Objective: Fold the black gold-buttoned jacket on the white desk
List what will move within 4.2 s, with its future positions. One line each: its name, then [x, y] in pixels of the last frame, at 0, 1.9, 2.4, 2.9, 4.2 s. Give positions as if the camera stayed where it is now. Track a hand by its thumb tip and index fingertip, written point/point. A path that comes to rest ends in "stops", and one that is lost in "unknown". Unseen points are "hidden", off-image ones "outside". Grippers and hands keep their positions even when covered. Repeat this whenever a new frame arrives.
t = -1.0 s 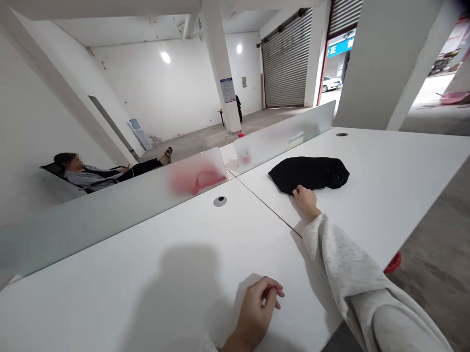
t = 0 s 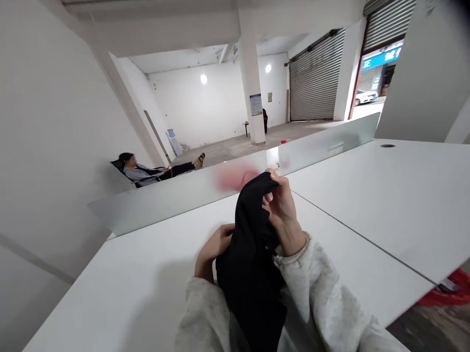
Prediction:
black gold-buttoned jacket: [250, 259] [184, 263] [218, 245] [239, 260] [235, 241]
right hand: [273, 171]/[278, 186] [220, 222]/[215, 221] [286, 172]/[279, 163] [247, 201]/[237, 196] [255, 205]/[243, 202]

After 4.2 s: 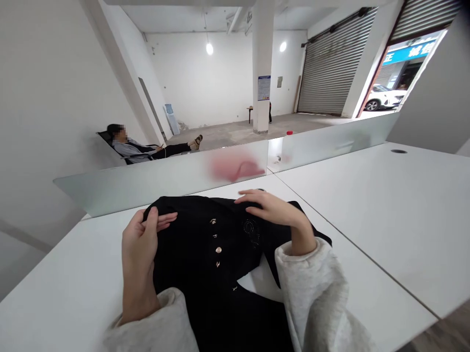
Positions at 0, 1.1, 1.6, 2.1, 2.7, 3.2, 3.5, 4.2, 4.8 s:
black gold-buttoned jacket: [217, 259] [218, 299] hidden outside [210, 276] [215, 246] [217, 246] [215, 253] [214, 250]
left hand: [160, 206]/[161, 216] [98, 245]/[108, 234] unknown
right hand: [249, 207]/[234, 202] [319, 225]/[314, 232] unknown

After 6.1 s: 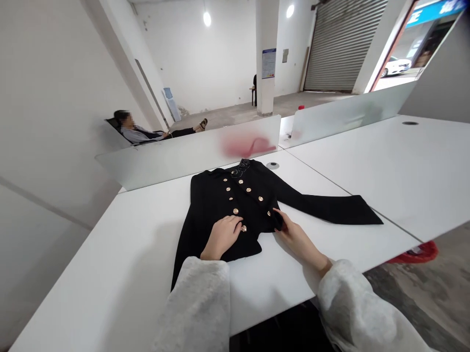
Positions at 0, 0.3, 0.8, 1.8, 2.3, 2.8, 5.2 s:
black gold-buttoned jacket: [236, 207] [242, 208] [247, 209] [242, 209] [247, 207] [246, 208] [248, 214]
left hand: [240, 223]/[244, 221] [231, 225]/[232, 218] [211, 218]/[207, 214] [245, 248]/[242, 249] [255, 248]/[259, 244] [231, 255]/[227, 256] unknown
right hand: [277, 228]/[272, 210] [319, 208]/[315, 195] [324, 228]/[319, 207] [275, 256]/[265, 239] [276, 251]/[266, 235] [281, 248]/[262, 239] unknown

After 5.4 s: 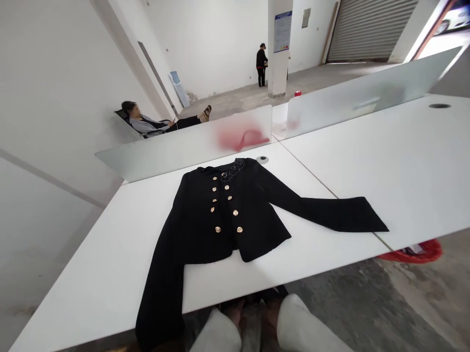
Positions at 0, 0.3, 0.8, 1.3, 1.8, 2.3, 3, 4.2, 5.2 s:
left hand: [252, 322]/[254, 305] [224, 276]/[234, 267] [231, 257]/[229, 238] [199, 263]/[202, 248] [191, 273]/[196, 259] [190, 276]/[196, 261] [189, 270]/[195, 247] [74, 286]/[67, 285] [181, 260]/[182, 253]

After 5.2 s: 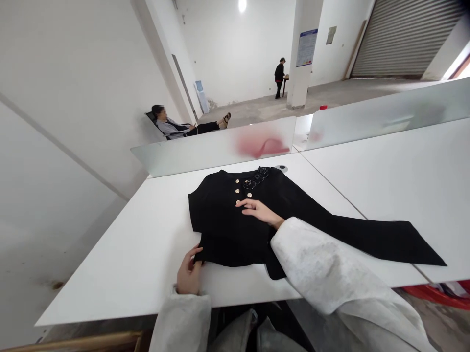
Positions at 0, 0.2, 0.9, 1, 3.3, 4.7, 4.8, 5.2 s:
left hand: [199, 257]/[199, 250] [196, 257]/[194, 249] [198, 263]/[204, 249] [210, 262]/[217, 249] unknown
right hand: [242, 212]/[236, 207] [246, 213]/[239, 208] [335, 215]/[323, 207] [365, 226]/[354, 215] [292, 200]/[281, 184] [271, 183]/[268, 178] [272, 184]/[269, 178] [265, 190]/[253, 185]

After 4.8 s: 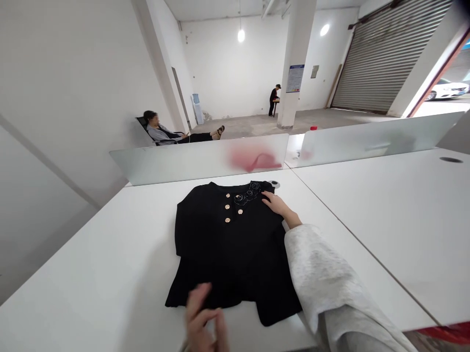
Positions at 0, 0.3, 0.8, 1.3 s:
left hand: [218, 305]/[215, 306] [260, 291]/[256, 293] [254, 292]/[253, 296] [245, 314]/[252, 312]
right hand: [264, 199]/[261, 192] [257, 205]/[244, 200] [236, 200]/[235, 196] [240, 196]/[240, 194]

